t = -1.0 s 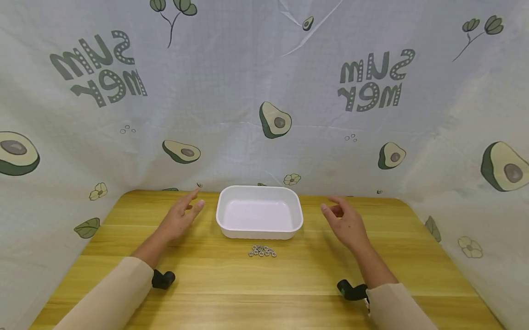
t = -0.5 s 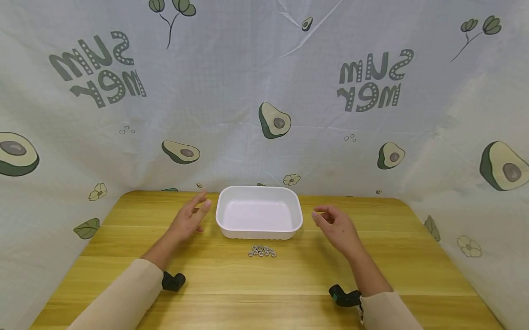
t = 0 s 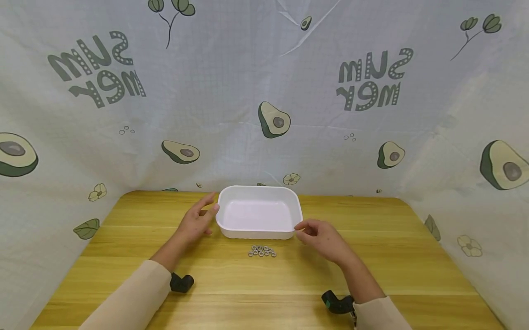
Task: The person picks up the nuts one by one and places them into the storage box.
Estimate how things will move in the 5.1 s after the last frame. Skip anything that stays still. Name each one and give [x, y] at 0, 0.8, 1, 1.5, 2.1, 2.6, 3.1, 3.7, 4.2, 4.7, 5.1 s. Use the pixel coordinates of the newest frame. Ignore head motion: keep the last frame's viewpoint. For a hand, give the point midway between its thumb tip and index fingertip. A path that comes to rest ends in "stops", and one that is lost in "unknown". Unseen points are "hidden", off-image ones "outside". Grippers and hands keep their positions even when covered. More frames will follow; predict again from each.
small silver hex nut: [274, 255] [274, 255] [274, 255] [274, 255] [273, 253] [272, 251] [271, 236] [267, 216] [262, 207] [257, 206] [243, 214]
right hand: [305, 234] [289, 255] [287, 256] [282, 258] [282, 259] [281, 258] [281, 245] [277, 223] [272, 213] [267, 210] [265, 209]

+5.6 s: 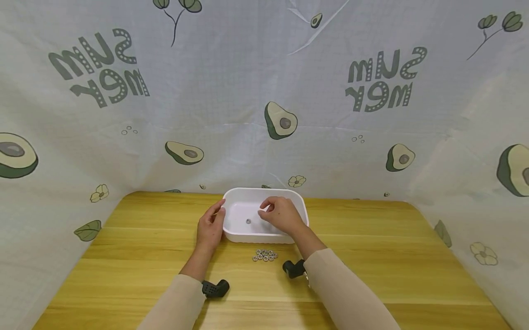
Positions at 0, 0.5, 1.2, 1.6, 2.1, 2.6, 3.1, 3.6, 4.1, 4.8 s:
small silver hex nut: [275, 256] [275, 256] [275, 256] [275, 256] [275, 256] [275, 256] [274, 256] [275, 255] [274, 249] [274, 226]
right hand: [269, 213] [269, 215] [280, 224] [286, 233] [289, 248] [284, 258] [283, 261] [283, 262] [285, 254] [284, 231]

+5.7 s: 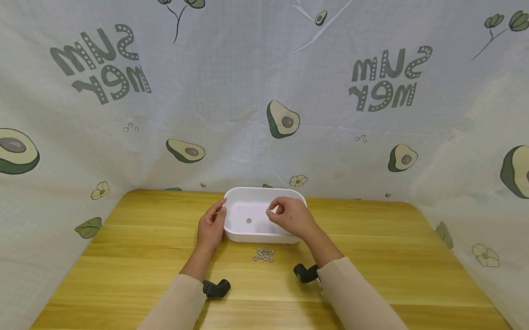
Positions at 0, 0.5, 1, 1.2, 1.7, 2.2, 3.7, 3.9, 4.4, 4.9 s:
right hand: [278, 215] [271, 210] [269, 209] [269, 209] [276, 205] [278, 208] [287, 240] [286, 244] [283, 253] [282, 255]

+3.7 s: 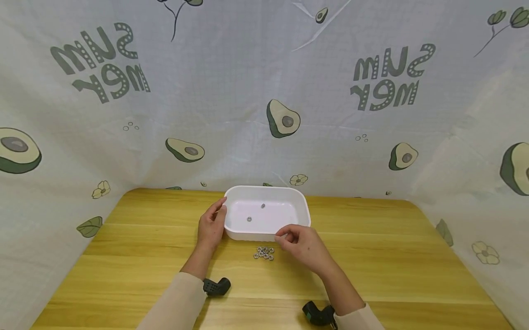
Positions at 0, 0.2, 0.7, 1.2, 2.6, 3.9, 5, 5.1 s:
small silver hex nut: [271, 250] [271, 250] [271, 250] [271, 250] [274, 252] [271, 217] [261, 208] [261, 208]
right hand: [286, 241] [285, 245] [282, 254] [281, 257] [282, 258] [281, 222] [270, 211] [270, 211]

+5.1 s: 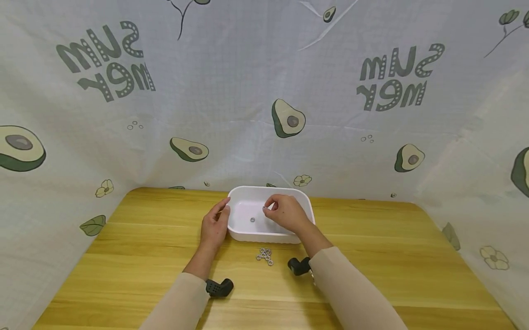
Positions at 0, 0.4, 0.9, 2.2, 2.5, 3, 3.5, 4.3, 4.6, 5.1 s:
small silver hex nut: [264, 208] [264, 208] [263, 226] stops
small silver hex nut: [270, 263] [270, 263] [270, 263] [270, 263] [270, 263] [270, 263] [271, 263] [273, 258] [273, 255] [277, 246]
right hand: [273, 212] [273, 212] [274, 210] [287, 225] [290, 237] [284, 258] [280, 267] [282, 264] [283, 261] [286, 251]

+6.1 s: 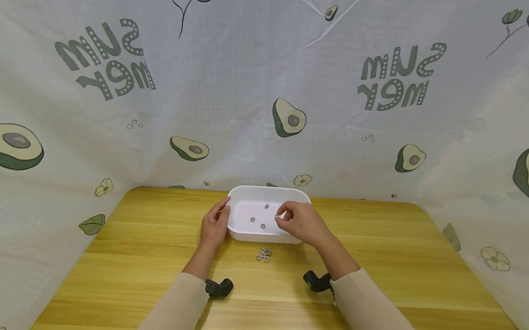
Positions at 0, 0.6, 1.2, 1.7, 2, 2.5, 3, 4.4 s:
right hand: [287, 221] [282, 214] [279, 212] [278, 210] [277, 210] [278, 216] [281, 227] [280, 256]

